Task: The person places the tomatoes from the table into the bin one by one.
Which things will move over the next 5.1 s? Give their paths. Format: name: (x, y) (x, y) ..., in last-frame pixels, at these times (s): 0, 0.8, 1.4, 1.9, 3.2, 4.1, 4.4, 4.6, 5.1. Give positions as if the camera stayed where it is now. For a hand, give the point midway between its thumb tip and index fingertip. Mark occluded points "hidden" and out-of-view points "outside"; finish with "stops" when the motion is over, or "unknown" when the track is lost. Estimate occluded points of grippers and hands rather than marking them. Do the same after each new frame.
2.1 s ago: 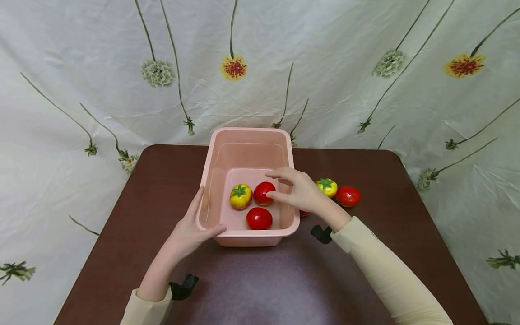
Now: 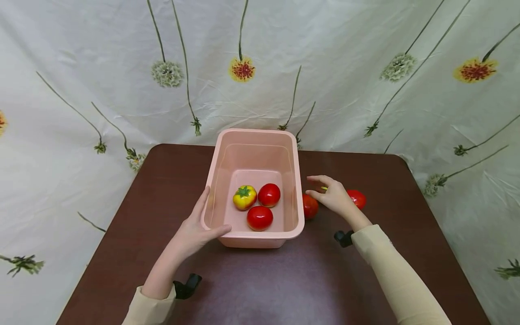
red tomato: (310, 207) (310, 207) (309, 203) (310, 203) (312, 199) (323, 186) (327, 185) (329, 179) (328, 171)
right hand: (297, 185) (294, 195) (295, 200) (295, 202) (297, 197) (312, 182) (315, 179) (318, 175) (319, 167)

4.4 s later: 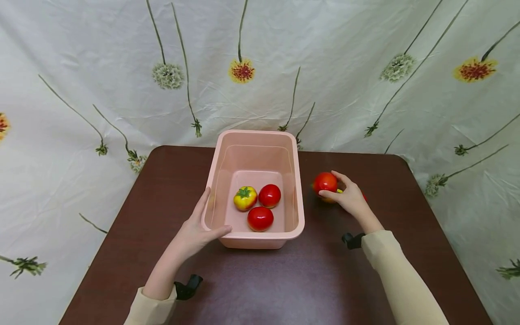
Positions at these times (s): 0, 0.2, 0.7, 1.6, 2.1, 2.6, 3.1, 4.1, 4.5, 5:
red tomato: (326, 184) (327, 179) (327, 171) (319, 159) (311, 154) (295, 151) (284, 156) (276, 159) (276, 159) (274, 178)
right hand: (316, 180) (318, 175) (319, 167) (311, 155) (301, 150) (285, 149) (272, 153) (263, 157) stops

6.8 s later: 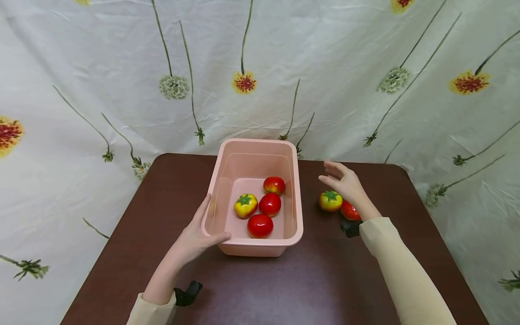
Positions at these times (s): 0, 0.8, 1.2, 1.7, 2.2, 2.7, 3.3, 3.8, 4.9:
yellow-red tomato with green stem: (330, 201) (330, 201) (330, 201) (330, 201) (330, 201) (327, 200) (328, 200) (327, 200) (322, 189)

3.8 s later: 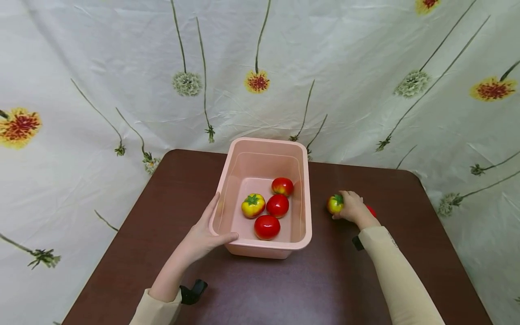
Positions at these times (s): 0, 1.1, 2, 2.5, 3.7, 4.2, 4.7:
yellow-red tomato with green stem: (337, 204) (333, 192) (346, 174) (344, 169) (316, 163) (307, 170) (296, 181)
right hand: (325, 203) (321, 192) (333, 172) (331, 166) (303, 162) (293, 169) (281, 180)

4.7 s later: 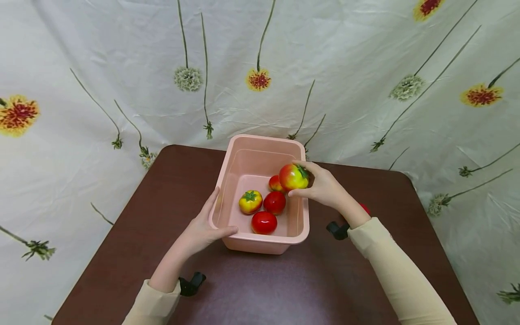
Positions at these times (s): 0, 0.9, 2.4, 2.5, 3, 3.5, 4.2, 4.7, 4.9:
yellow-red tomato with green stem: (294, 178) (287, 194) (277, 231) stops
right hand: (280, 177) (272, 194) (316, 178) (320, 179) (334, 185) (342, 194) (345, 204) (347, 209) (347, 211)

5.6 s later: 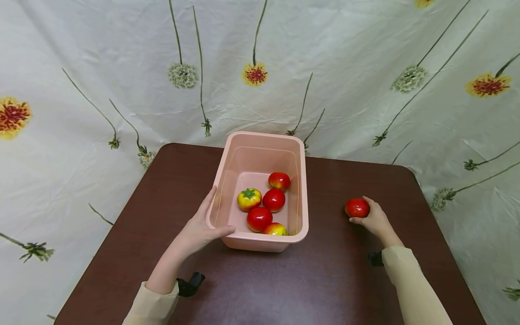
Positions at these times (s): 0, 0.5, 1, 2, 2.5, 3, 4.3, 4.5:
red tomato: (357, 209) (356, 210) (356, 209) (354, 201) (353, 195) (349, 183) (330, 171) (326, 169)
right hand: (347, 207) (346, 208) (346, 208) (344, 200) (343, 193) (339, 180) (320, 169) (316, 167)

